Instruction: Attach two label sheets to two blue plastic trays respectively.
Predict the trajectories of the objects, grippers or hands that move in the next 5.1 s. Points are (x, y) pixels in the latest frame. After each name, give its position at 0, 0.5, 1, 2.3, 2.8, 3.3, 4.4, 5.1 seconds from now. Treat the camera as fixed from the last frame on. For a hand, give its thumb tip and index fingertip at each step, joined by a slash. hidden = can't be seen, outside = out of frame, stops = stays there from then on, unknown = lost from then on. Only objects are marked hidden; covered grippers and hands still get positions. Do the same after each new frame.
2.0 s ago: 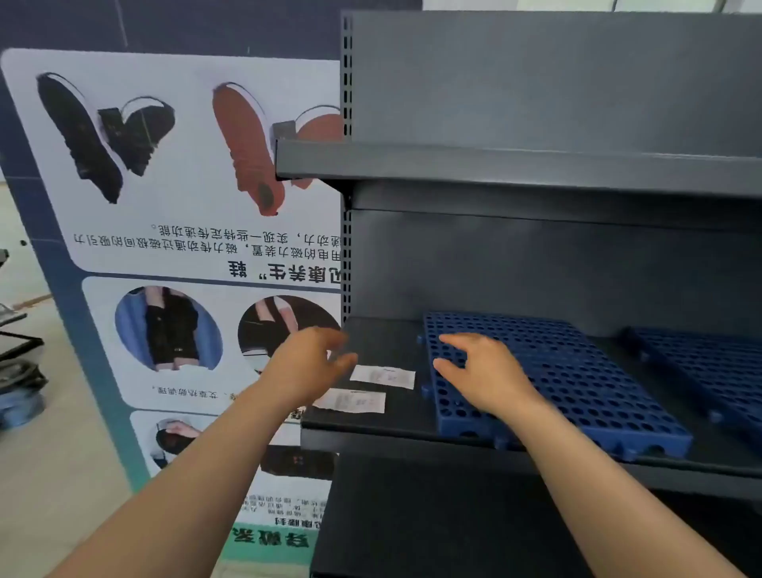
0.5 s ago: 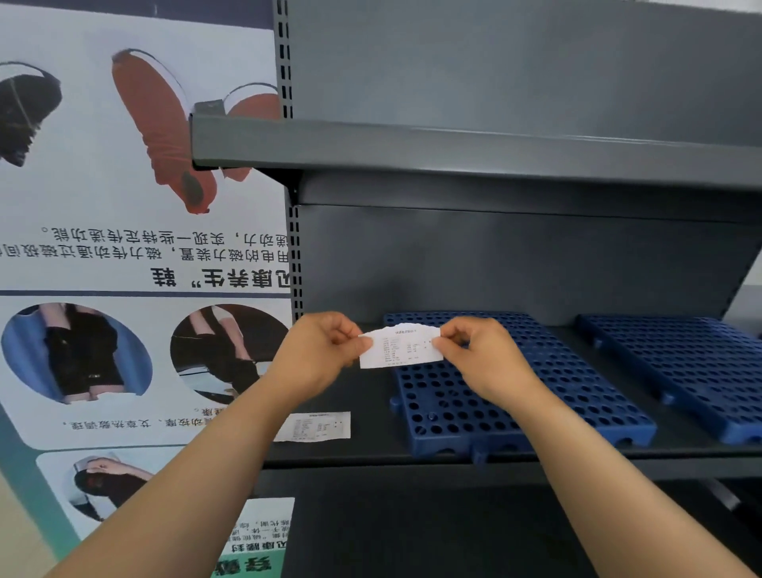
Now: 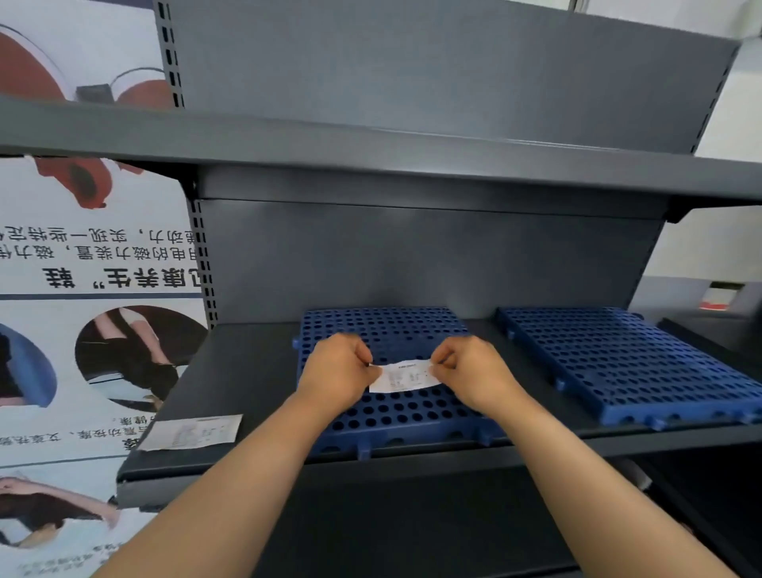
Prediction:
white paper label sheet: (190, 433) (190, 433) (190, 433) (186, 417) (334, 388) (598, 381) (653, 369) (739, 373)
left hand: (377, 366)/(371, 363) (382, 366)/(374, 361) (248, 362)/(235, 346) (152, 414)/(148, 407) (299, 371)/(293, 386) (558, 359)/(558, 371) (622, 352)/(611, 358) (755, 364)/(724, 333)
right hand: (431, 365)/(432, 364) (435, 366)/(434, 372) (334, 354)/(334, 323) (219, 412)/(224, 383) (373, 380)/(371, 369) (630, 372)/(627, 354) (675, 365)/(688, 370) outside

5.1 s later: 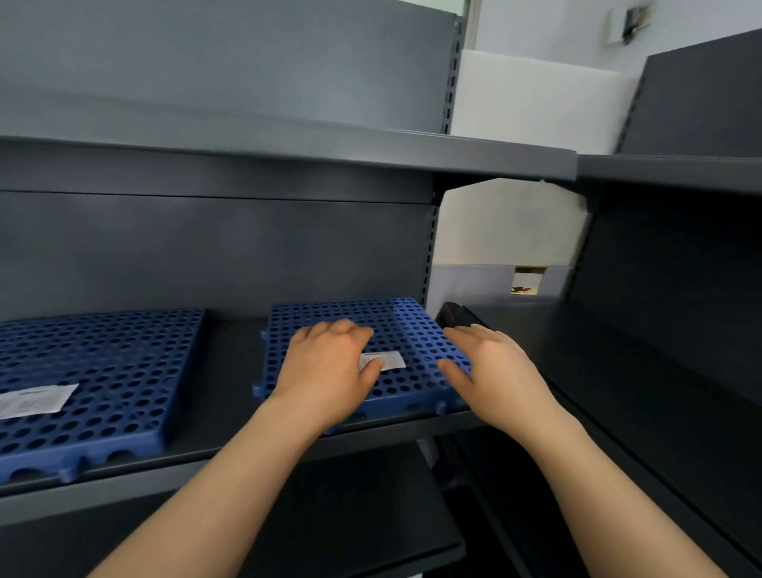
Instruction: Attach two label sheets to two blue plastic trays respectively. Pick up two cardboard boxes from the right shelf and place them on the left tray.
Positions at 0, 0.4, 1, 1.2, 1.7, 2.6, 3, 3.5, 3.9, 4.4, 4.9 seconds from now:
left hand: (387, 349)/(380, 317) (474, 387)/(469, 350) outside unknown
right hand: (439, 357)/(444, 322) (524, 405)/(533, 367) unknown

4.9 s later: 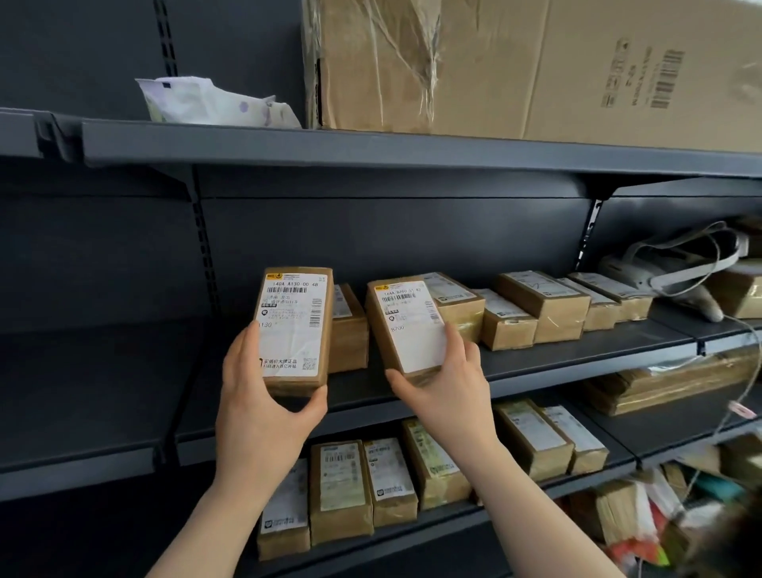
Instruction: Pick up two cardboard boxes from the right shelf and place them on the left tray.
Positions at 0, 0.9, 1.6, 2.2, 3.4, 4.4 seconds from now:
small labeled cardboard box: (408, 328) outside hidden hidden hidden hidden
right hand: (387, 370)/(447, 314) outside/(39, 464) unknown

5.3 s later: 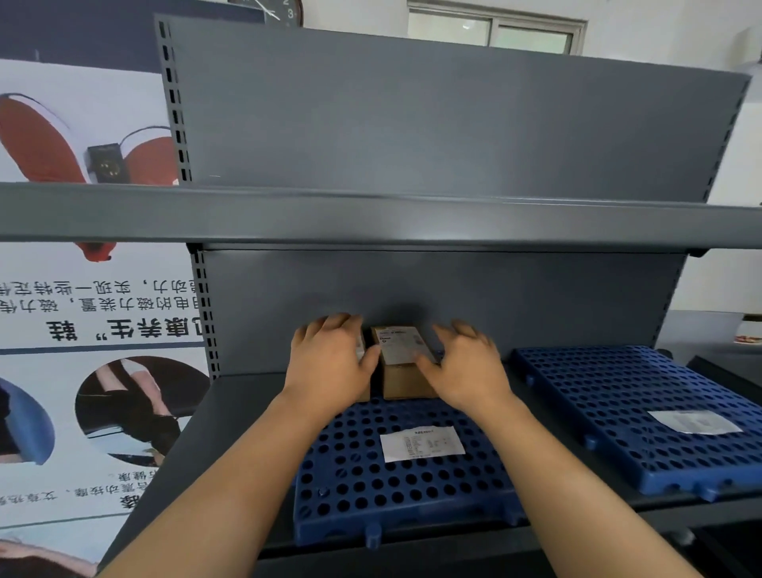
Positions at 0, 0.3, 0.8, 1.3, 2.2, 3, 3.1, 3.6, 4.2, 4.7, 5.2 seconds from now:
left hand: (378, 341)/(361, 310) (466, 374)/(451, 332) outside unknown
right hand: (416, 348)/(434, 318) (503, 388)/(523, 346) outside unknown

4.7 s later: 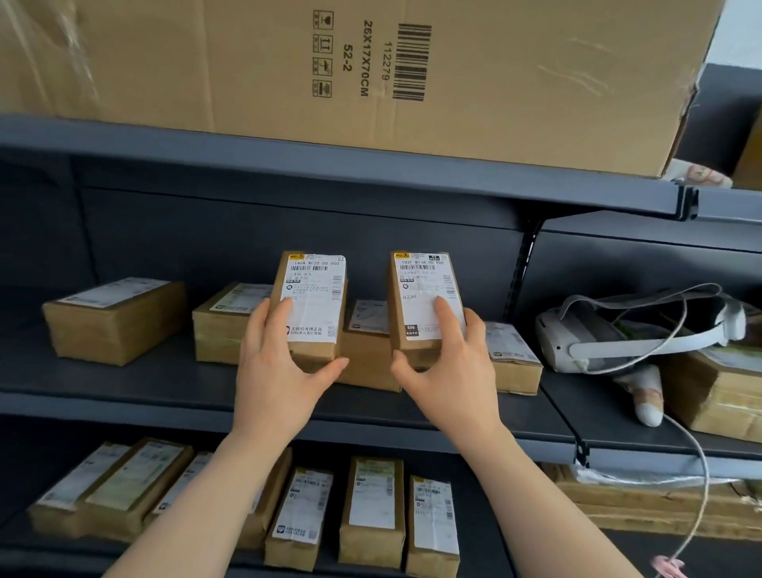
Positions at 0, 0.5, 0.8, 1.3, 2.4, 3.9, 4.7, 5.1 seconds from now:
small labeled cardboard box: (311, 305) (112, 315) outside hidden hidden hidden hidden hidden
small labeled cardboard box: (426, 305) (257, 297) (46, 303) outside hidden hidden hidden hidden
left hand: (344, 358)/(290, 296) (170, 368)/(76, 302) outside unknown
right hand: (395, 350)/(437, 296) (221, 352)/(268, 283) outside/(54, 280) outside unknown

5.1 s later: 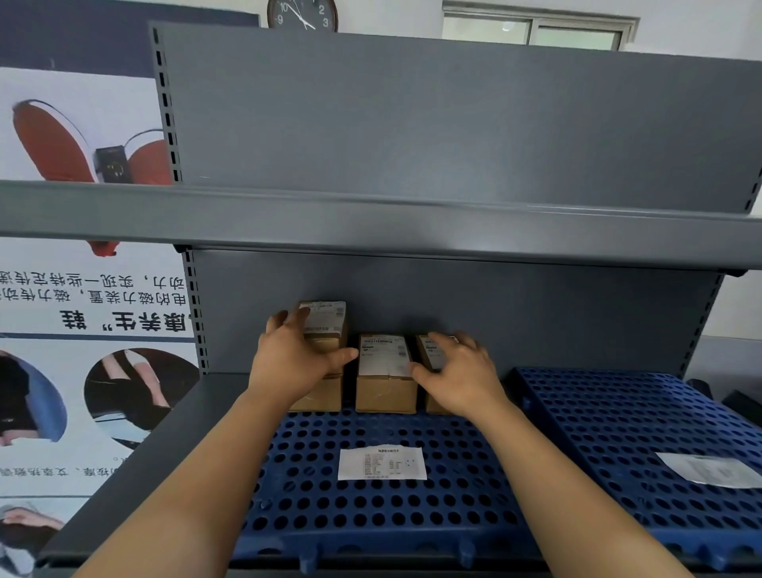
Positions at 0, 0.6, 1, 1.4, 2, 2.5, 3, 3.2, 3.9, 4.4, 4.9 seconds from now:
left hand: (355, 351)/(306, 304) (363, 334)/(332, 291) (482, 412)/(458, 360) outside unknown
right hand: (410, 361)/(431, 327) (419, 355)/(436, 317) (537, 430)/(555, 381) outside unknown

